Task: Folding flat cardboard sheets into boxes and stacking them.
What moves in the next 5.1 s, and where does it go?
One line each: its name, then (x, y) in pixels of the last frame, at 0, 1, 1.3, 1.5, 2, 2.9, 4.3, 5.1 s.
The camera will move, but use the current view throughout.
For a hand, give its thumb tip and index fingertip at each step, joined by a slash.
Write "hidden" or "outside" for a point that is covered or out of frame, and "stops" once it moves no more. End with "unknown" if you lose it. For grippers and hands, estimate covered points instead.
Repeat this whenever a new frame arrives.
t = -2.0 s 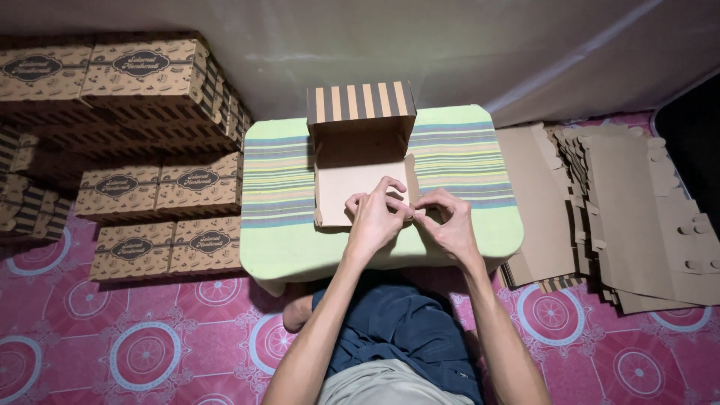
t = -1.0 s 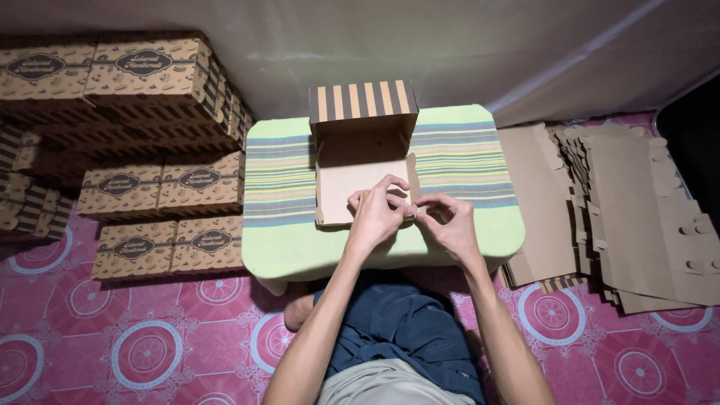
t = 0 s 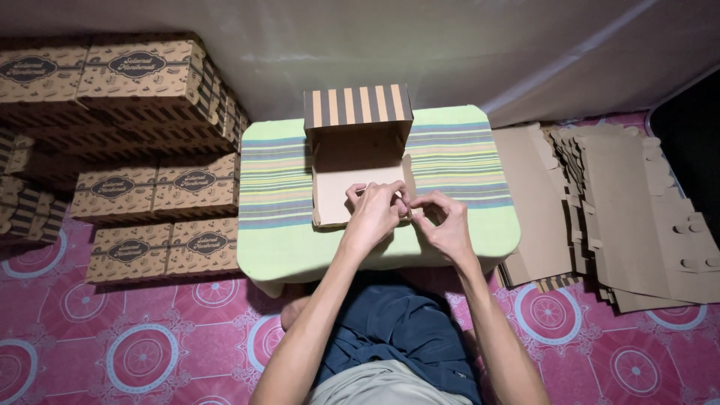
left hand: (398, 211)/(406, 206) (401, 206)/(405, 202) (404, 215)/(406, 200) (402, 215)/(405, 199) (403, 214)/(406, 197) (403, 215)/(405, 191) stops

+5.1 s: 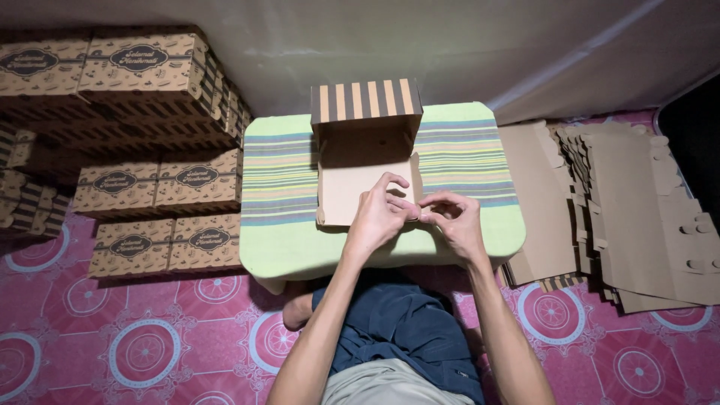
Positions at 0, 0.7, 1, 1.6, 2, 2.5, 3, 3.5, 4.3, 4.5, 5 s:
printed cardboard box with striped sides: (367, 156) (365, 158) (365, 159) (369, 161) (382, 144) (404, 139) (363, 141) (361, 157) (365, 165) stops
left hand: (412, 215)/(407, 189) (407, 215)/(406, 187) (406, 214)/(407, 190) (341, 238)/(334, 235) (397, 235)/(395, 214) (315, 192)/(310, 177) (319, 196)/(281, 160) (331, 205)/(310, 176) (321, 204)/(315, 172) (324, 206)/(323, 177) (310, 189)/(323, 179)
right hand: (416, 221)/(421, 205) (412, 210)/(410, 207) (414, 211)/(415, 214) (427, 205)/(422, 208) (414, 215)/(426, 179) (480, 152)/(496, 104) (442, 81)/(387, 51) (414, 111)/(371, 96) (409, 197)/(396, 161) (404, 200)/(397, 170) (399, 171)/(397, 162)

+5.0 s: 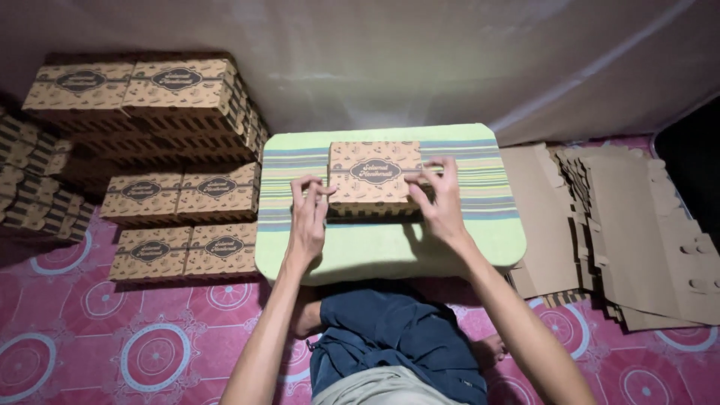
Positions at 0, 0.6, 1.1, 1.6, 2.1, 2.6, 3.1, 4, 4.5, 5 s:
printed cardboard box with striped sides: (375, 178) (381, 180) (380, 183) (386, 174) (295, 168) (151, 216) (136, 213) (119, 188) (110, 192) (110, 192)
left hand: (324, 200)/(336, 191) (363, 160)/(339, 133) (339, 173)/(344, 157) (419, 204)/(347, 204) (321, 202)/(276, 209) (175, 235)/(152, 258) (148, 223)/(127, 248) (124, 198)/(117, 220) (200, 260)/(178, 266) (233, 284)/(211, 285)
right hand: (408, 185)/(407, 177) (401, 163)/(412, 133) (414, 176)/(422, 141) (424, 174)/(434, 142) (417, 179)/(414, 158) (397, 189)/(396, 182) (396, 193)/(395, 185) (392, 193)/(392, 186) (367, 187)/(363, 174) (229, 142)/(233, 117)

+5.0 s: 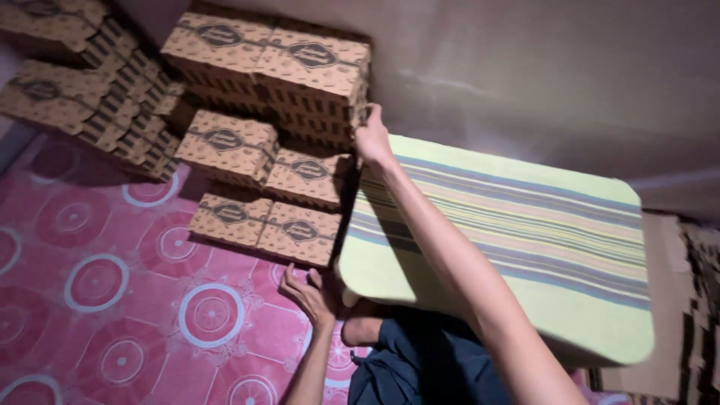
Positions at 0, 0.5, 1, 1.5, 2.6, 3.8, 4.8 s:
printed cardboard box with striped sides: (228, 146) (228, 146) (228, 146) (228, 146) (228, 146) (304, 146) (306, 113)
tall tied bundle of printed boxes: (273, 77) (268, 78) (254, 79) (215, 73) (167, 71) (182, 82) (182, 82)
right hand: (353, 133)/(363, 108) (356, 120)/(357, 113) (342, 124)/(341, 123) (309, 117)/(320, 111) (288, 139)/(275, 101) (354, 159)/(323, 110) (335, 144)/(343, 96)

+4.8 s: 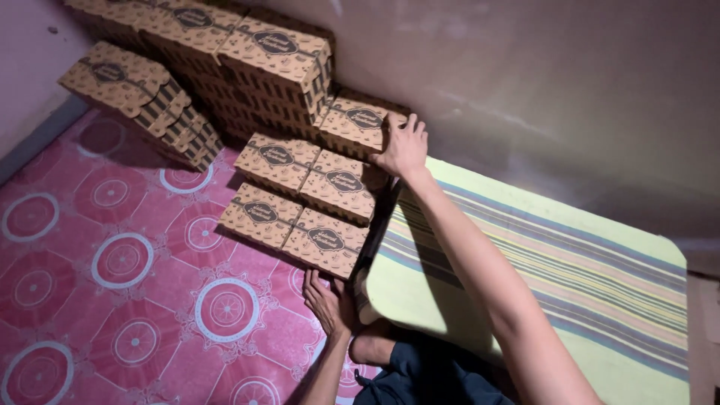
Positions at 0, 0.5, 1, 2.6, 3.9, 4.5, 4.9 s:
printed cardboard box with striped sides: (363, 124) (414, 138) stops
flat die-cut cardboard sheet: hidden hidden outside (710, 253) (547, 275) (540, 266) (535, 262)
left hand: (334, 278)/(313, 269) (343, 285)/(323, 278) (334, 289)/(316, 278) (322, 249)/(313, 245) (453, 282)/(443, 252) (523, 304)/(509, 266) (534, 326)/(526, 281)
right hand: (376, 157)/(392, 114) (493, 211)/(501, 186) (711, 298)/outside (681, 338)/(683, 313) (594, 354)/(604, 314) (545, 319)/(542, 287) (523, 322)/(535, 286)

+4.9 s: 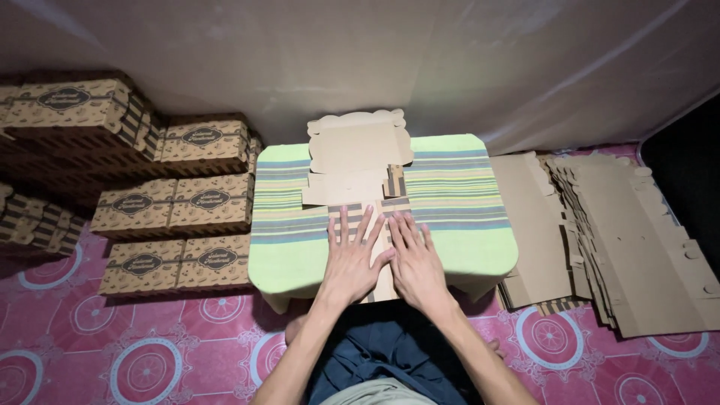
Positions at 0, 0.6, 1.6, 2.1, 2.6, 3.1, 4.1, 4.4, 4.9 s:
left hand: (398, 254)/(383, 218) (402, 259)/(382, 214) (405, 272)/(381, 213) (375, 220)/(377, 196) (360, 235)/(357, 211) (366, 229)/(349, 206) (396, 269)/(382, 203) stops
right hand: (392, 254)/(389, 220) (390, 230)/(394, 194) (405, 250)/(400, 217) (385, 220)/(387, 190) (383, 227)/(387, 194) (383, 227)/(387, 195) (387, 223)/(385, 194) (389, 208)/(385, 177) (398, 249)/(395, 216)

